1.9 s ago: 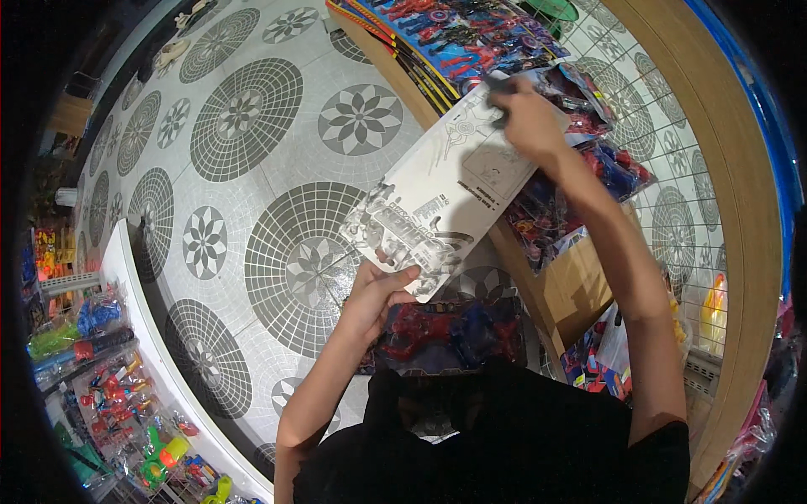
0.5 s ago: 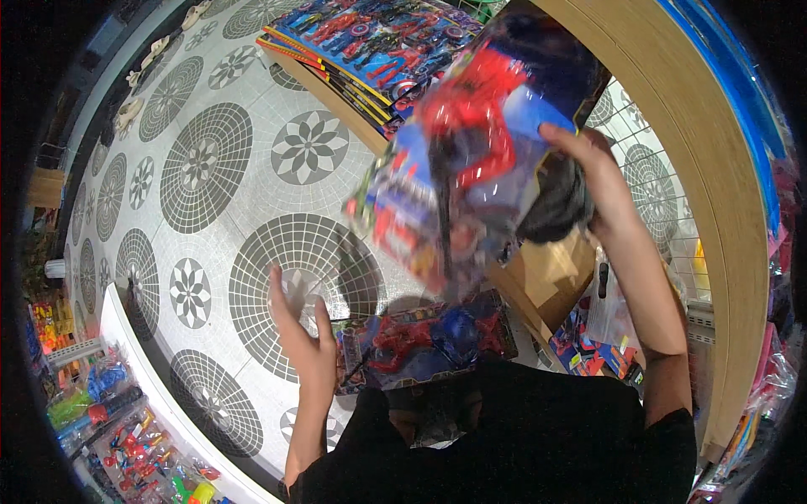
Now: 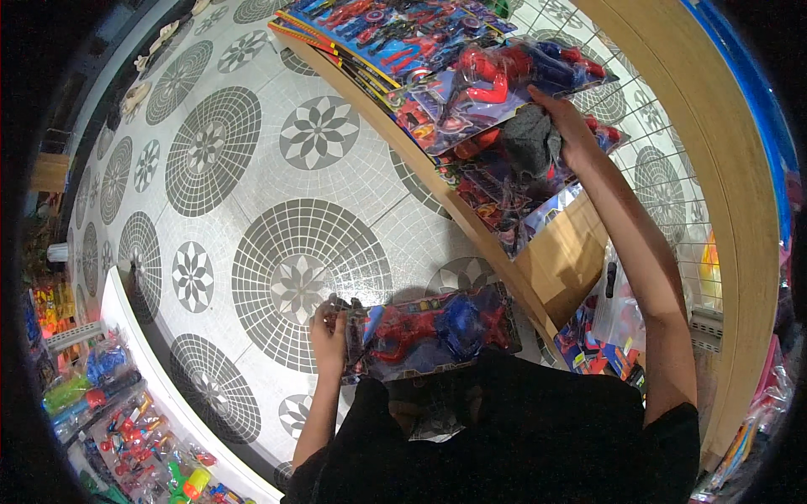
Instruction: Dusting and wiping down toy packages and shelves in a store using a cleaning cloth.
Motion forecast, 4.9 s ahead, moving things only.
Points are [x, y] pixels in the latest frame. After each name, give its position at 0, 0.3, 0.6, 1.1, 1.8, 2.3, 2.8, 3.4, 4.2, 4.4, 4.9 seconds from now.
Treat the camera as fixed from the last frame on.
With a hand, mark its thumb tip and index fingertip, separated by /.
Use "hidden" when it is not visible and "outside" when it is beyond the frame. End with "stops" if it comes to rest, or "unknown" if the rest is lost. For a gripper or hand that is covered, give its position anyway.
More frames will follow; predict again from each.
Spider-Man figure blister pack: [498, 86] [494, 87] [496, 89] [480, 91] [442, 98] stops
Spider-Man figure blister pack: [426, 333] [420, 334] [413, 336] [297, 292] [312, 256] [308, 262] [316, 254] [311, 254] [344, 240] [315, 262] [328, 262]
dark gray cleaning cloth: [532, 139] [538, 144] [563, 156] [524, 178] [354, 276] [363, 318] [337, 308] [321, 303] [373, 191] [312, 216] [316, 204]
left hand: [342, 315]/[327, 301] [329, 317]/[321, 311] [344, 329]/[346, 324] [276, 331]/[278, 330] [344, 332]/[346, 331] [343, 332]/[345, 332] [350, 346]/[349, 334] [335, 338]/[338, 331] [344, 337]/[343, 332] stops
right hand: [533, 89]/[526, 102] [539, 99]/[533, 108] [568, 109]/[560, 123] [547, 95]/[539, 119] [354, 270]/[345, 258] [368, 305]/[360, 297] [317, 326]/[309, 317] [319, 289]/[315, 276] [337, 201]/[332, 206] [311, 214]/[309, 214] [303, 232]/[304, 228]

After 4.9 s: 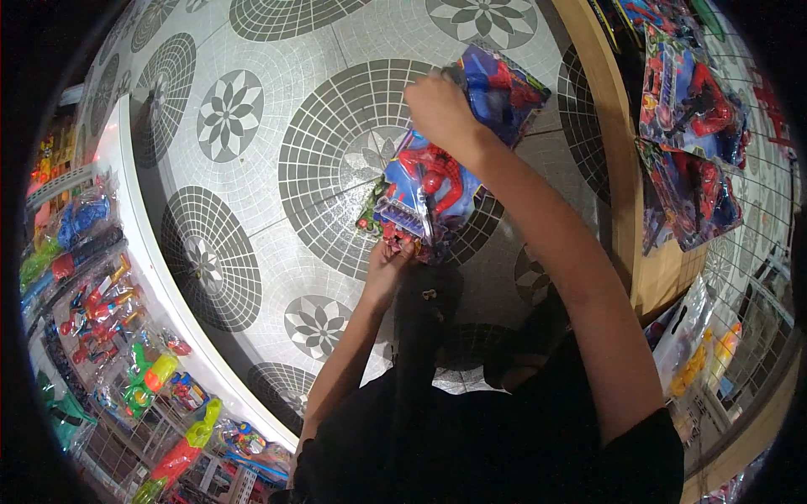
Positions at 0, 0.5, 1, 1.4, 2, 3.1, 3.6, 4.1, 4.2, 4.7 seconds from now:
Spider-Man figure blister pack: [449, 157] [442, 154] [439, 121] [425, 144] [427, 136] [418, 123] [736, 194] [687, 291] [674, 281] [675, 275]
dark gray cleaning cloth: [446, 81] [421, 104] [567, 78] [427, 144] [487, 43] [542, 304] [516, 299] [541, 309] [540, 312] [552, 343]
left hand: [410, 245]/[410, 240] [408, 244]/[410, 238] [370, 227]/[369, 215] [349, 235]/[322, 212] [356, 216]/[368, 235] [367, 204]/[355, 216] [681, 214]/[733, 208] [637, 330]/[677, 334] [613, 322]/[656, 324] [639, 312]/[675, 298]
right hand: [412, 106]/[415, 101] [420, 56]/[418, 57] [603, 49]/[580, 32] [440, 141]/[421, 112] [462, 74]/[437, 48] [550, 316]/[523, 294] [525, 314]/[510, 291] [546, 316]/[539, 290] [548, 322]/[539, 297] [556, 354]/[540, 348]

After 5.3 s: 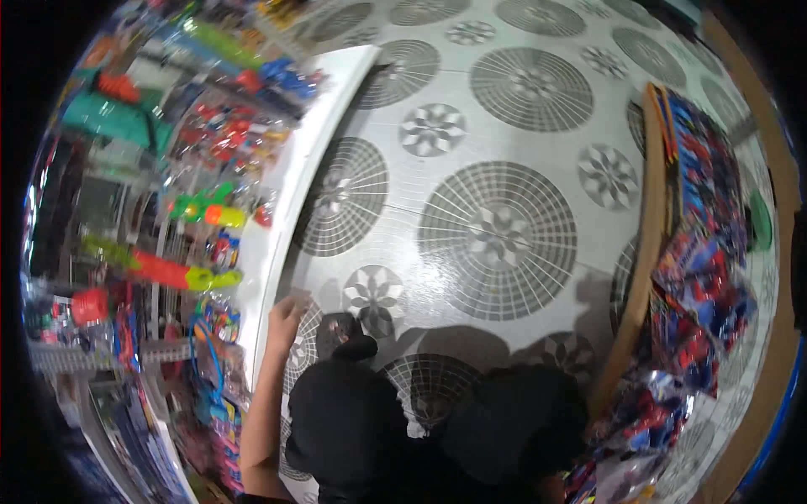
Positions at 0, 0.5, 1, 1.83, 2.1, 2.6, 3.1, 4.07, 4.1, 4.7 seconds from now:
dark gray cleaning cloth: [546, 338] [550, 270] [325, 190] [309, 140] [283, 211] [316, 134] [296, 159] [249, 235] stops
bagged toy revolver with red grip: [265, 209] [265, 209] [267, 213] [237, 300] [237, 301] [234, 307] [232, 316] [250, 269] stops
left hand: [306, 304]/[311, 296] [279, 247]/[262, 235] [279, 230]/[272, 219] [226, 325]/[239, 318] [225, 328]/[236, 320] [223, 332]/[233, 324] [221, 340]/[231, 332] [256, 301]/[262, 295] [257, 302]/[263, 296] [263, 304]/[266, 300]
right hand: [533, 370]/[530, 362] [544, 257]/[565, 236] [320, 184]/[325, 169] [313, 145]/[307, 141] [285, 230]/[282, 226] [314, 146]/[311, 142] [300, 168]/[296, 167] [253, 245]/[255, 245] [253, 243]/[254, 243] [253, 252]/[255, 243]

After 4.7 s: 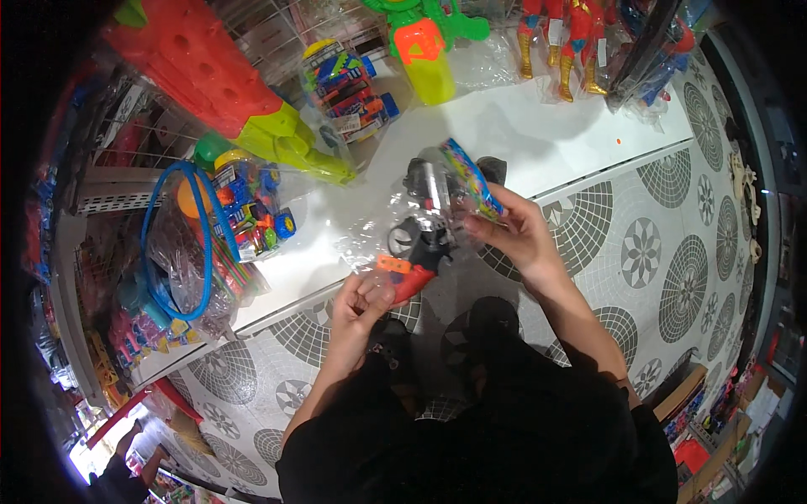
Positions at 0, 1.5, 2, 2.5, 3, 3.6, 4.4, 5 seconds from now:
dark gray cleaning cloth: [479, 174] [479, 174] [479, 174] [450, 181] [445, 68] [430, 154] [499, 50] [614, 147]
bagged toy revolver with red grip: [422, 234] [195, 249] stops
small green water gun in bag: [419, 28] [419, 28] [413, 33] [310, 309] [298, 319] [296, 315] [312, 311] [364, 205]
left hand: [388, 290]/[384, 269] [185, 264]/[146, 265] [352, 288]/[315, 238] [348, 338]/[323, 297] [327, 347]/[310, 320] [329, 342]/[305, 313] [343, 342]/[322, 303] [394, 264]/[377, 220]
right hand: [468, 221]/[465, 188] [467, 102]/[500, 60] [434, 151]/[465, 96] [455, 231]/[425, 209] [424, 96]/[414, 71] [457, 169]/[417, 159] [496, 85]/[482, 50] [595, 166]/[598, 133]

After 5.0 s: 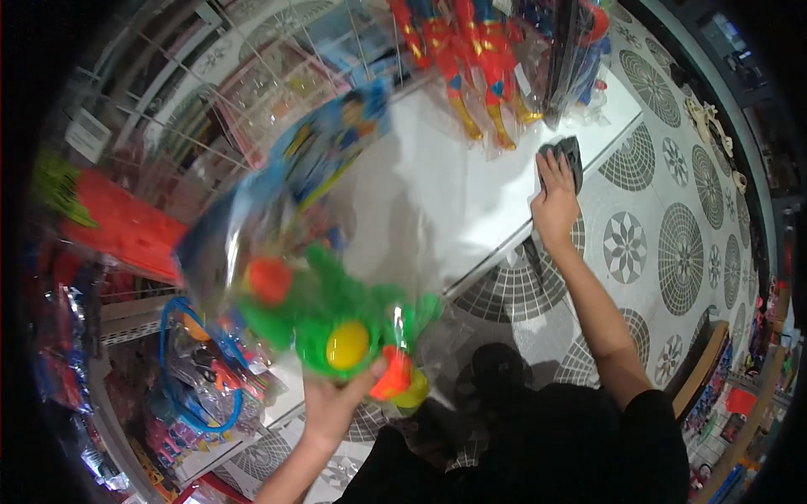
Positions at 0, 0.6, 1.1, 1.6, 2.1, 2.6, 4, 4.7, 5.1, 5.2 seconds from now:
dark gray cleaning cloth: [562, 164] [564, 161] [561, 162] [461, 283] [320, 158] [349, 244] [349, 244] [349, 244] [343, 247] [335, 247]
small green water gun in bag: [335, 325] [343, 75] [356, 88] stops
clear wheeled jar of building blocks: [322, 233] [322, 233] [298, 212] [377, 294] [355, 389] [351, 371] [378, 410] [370, 388] [360, 374] [359, 377]
yellow jar lid: [272, 171] [272, 171] [276, 172] [389, 226] [318, 318] [353, 328] [393, 263] [409, 242] stops
left hand: [376, 363]/[354, 327] [365, 93]/[347, 81] [321, 209]/[247, 185] [397, 324]/[308, 248] [309, 414]/[318, 369] [372, 393]/[303, 348] [347, 451]/[349, 363] [354, 425]/[334, 348] [355, 405]/[322, 337] [354, 407]/[320, 341]
right hand: [550, 190]/[543, 157] [545, 189]/[538, 156] [547, 186]/[540, 155] [458, 305]/[427, 286] [335, 187]/[299, 182] [369, 295]/[340, 277] [401, 234]/[380, 256] [419, 221]/[408, 211] [370, 251]/[349, 232] [352, 256]/[327, 241]

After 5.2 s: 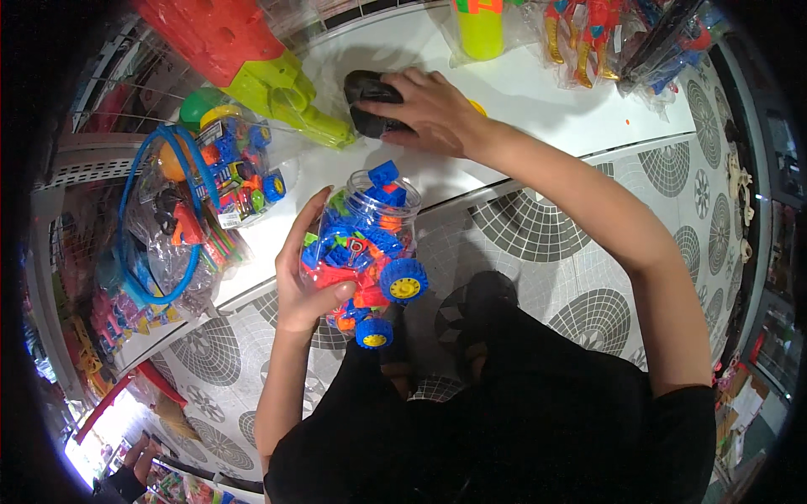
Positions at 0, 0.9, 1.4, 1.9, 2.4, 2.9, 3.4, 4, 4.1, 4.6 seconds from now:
dark gray cleaning cloth: [376, 103] [399, 41] [399, 41] [399, 41] [399, 41] [399, 41] [399, 41] [327, 134] [356, 46] [326, 74]
clear wheeled jar of building blocks: [361, 252] [333, 267] [346, 273] [358, 271] [366, 267] [369, 266] [367, 265] [332, 289] [335, 285] [335, 299]
large red and lime water blaster in bag: [227, 38] [227, 38] outside outside outside outside hidden hidden hidden hidden
left hand: [350, 286]/[324, 199] [332, 294]/[305, 215] [340, 300]/[315, 223] [356, 292]/[327, 218] [361, 286]/[337, 216] [364, 283]/[337, 215] [366, 284]/[338, 216] [335, 310]/[300, 241] [334, 310]/[299, 242] [331, 328]/[298, 257]
right hand: [391, 120]/[369, 94] [357, 57]/[341, 17] [338, 117]/[335, 68] [558, 70]/[543, 27] [596, 117]/[576, 73] [575, 42]/[559, 3] [548, 49]/[565, 8] [345, 130]/[310, 129] [357, 78]/[330, 62] [325, 102]/[292, 92]

